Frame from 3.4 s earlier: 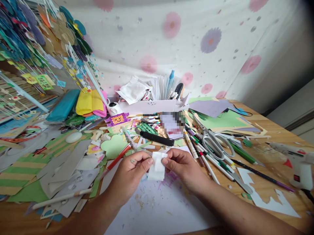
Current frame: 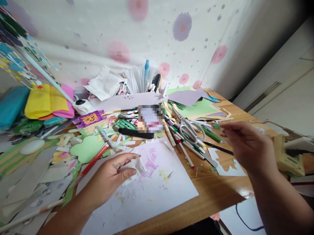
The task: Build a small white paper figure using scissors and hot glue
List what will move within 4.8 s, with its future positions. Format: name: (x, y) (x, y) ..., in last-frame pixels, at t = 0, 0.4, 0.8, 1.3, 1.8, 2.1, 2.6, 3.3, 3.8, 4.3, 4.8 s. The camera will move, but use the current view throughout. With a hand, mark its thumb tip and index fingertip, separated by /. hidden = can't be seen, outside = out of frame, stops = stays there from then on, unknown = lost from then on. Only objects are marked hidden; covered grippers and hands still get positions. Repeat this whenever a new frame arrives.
small folded white paper pouch: (134, 168) (142, 182) (139, 181) stops
narrow white paper strip: (167, 144) (167, 144) (155, 142) (135, 159) (141, 151) (142, 149) (141, 153) (141, 152) (143, 147) (147, 149) (135, 162)
left hand: (135, 169)/(138, 159) (141, 189)/(148, 178) (140, 181)/(142, 173) (136, 160)/(134, 153) (125, 155)/(126, 155) (127, 156)/(129, 156) (125, 156)/(127, 155) (124, 156)/(125, 154) (115, 153)/(119, 152) (127, 156)/(129, 153) (134, 160)/(132, 160)
right hand: (224, 129)/(219, 128) (181, 135)/(174, 137) (157, 139)/(156, 143) (138, 165)/(142, 167) (154, 145)/(158, 144) (157, 133)/(155, 134) (158, 137)/(155, 133) (154, 136)/(158, 137) (169, 143)/(167, 144) (147, 145)/(153, 146) (138, 157)/(141, 155)

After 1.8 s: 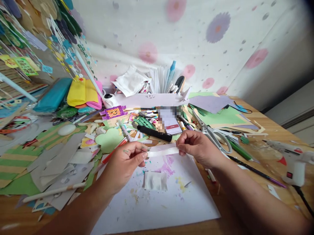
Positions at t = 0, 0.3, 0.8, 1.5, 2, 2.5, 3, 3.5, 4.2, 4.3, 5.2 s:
narrow white paper strip: (163, 151) (165, 149) (163, 153) (163, 152) (162, 147) (171, 151) (157, 161) (167, 162) (158, 164) (158, 163) (162, 165)
left hand: (147, 152)/(147, 151) (148, 154)/(150, 153) (147, 152)/(148, 152) (145, 153)/(146, 150) (135, 148)/(139, 147) (150, 153)/(151, 151) (155, 159)/(153, 158) (141, 148)/(139, 152) (157, 160)/(153, 169) (155, 159)/(152, 167) (147, 155)/(149, 158)
right hand: (177, 148)/(181, 147) (182, 135)/(179, 135) (182, 139)/(179, 135) (179, 137)/(182, 140) (189, 147)/(187, 148) (173, 146)/(177, 148) (161, 156)/(164, 156) (171, 154)/(173, 153) (161, 161)/(163, 154) (163, 161)/(163, 155) (166, 172)/(165, 166)

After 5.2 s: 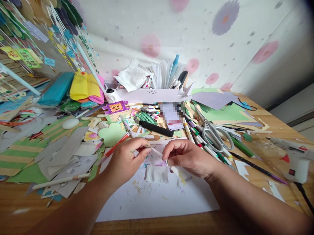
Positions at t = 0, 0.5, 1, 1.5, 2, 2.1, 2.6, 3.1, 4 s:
narrow white paper strip: (163, 159) (161, 168) (160, 164) (165, 164) (155, 162) (154, 162) (160, 158) (160, 156) (147, 157)
left hand: (149, 149)/(150, 152) (162, 154)/(161, 152) (155, 156)/(154, 164) (155, 159)/(155, 163) (155, 150)/(162, 150) (157, 150)/(158, 158) (157, 151)/(156, 167) (157, 156)/(152, 164) (147, 142)/(147, 151)
right hand: (167, 165)/(166, 159) (161, 169)/(164, 160) (167, 172)/(162, 163) (176, 165)/(174, 167) (161, 168)/(160, 173) (159, 167)/(158, 172) (165, 162)/(166, 156) (167, 157)/(169, 149) (203, 121)/(198, 120)

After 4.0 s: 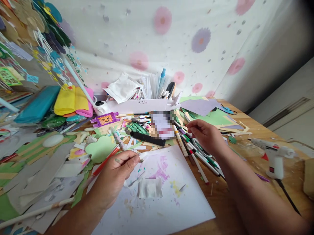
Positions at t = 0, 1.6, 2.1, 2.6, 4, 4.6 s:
narrow white paper strip: (139, 171) (116, 174) (115, 174) (115, 173) (157, 175) (150, 175)
large silver scissors: (193, 123) hidden hidden hidden (169, 152) (168, 155)
left hand: (138, 155)/(139, 165) (114, 145)/(117, 152) (112, 144)/(114, 151) (113, 149)/(116, 147) (155, 177)/(158, 184) (155, 177)/(155, 174)

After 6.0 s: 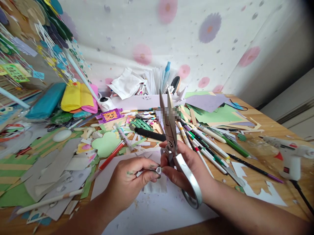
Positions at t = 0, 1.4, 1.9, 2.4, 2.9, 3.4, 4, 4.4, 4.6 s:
narrow white paper strip: (158, 170) (156, 170) (150, 164) (156, 164) (154, 168) (154, 171) (155, 174) (153, 166) (153, 166)
large silver scissors: (175, 151) (174, 155) (173, 156) (172, 155) (168, 160) (171, 158) (174, 155) (173, 157) (170, 159)
left hand: (156, 172)/(158, 173) (154, 170)/(156, 172) (148, 164)/(149, 170) (151, 166)/(157, 167) (151, 168)/(157, 170) (155, 171)/(155, 171) (155, 175)/(155, 179) (149, 167)/(152, 174) (150, 166)/(153, 173)
right hand: (163, 173)/(162, 149) (161, 176)/(160, 152) (159, 174)/(160, 151) (159, 170)/(160, 149) (160, 173)/(157, 152) (159, 179)/(157, 156) (164, 177)/(160, 156) (160, 174)/(159, 152) (158, 174)/(157, 153)

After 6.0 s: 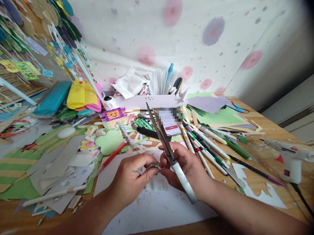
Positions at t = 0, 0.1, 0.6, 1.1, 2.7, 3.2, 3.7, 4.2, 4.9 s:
narrow white paper strip: (156, 166) (156, 166) (156, 170) (157, 168) (126, 152) (125, 148) (121, 147) (153, 167) (156, 163)
large silver scissors: (172, 158) (172, 158) (174, 157) (176, 153) hidden hidden (165, 166) (174, 154) (169, 153)
left hand: (155, 167)/(158, 169) (154, 167)/(157, 170) (156, 170)/(156, 167) (156, 168)/(154, 173) (120, 138)/(118, 137) (123, 141)/(123, 141) (120, 142)/(119, 145) (153, 167)/(157, 173) (153, 165)/(157, 168)

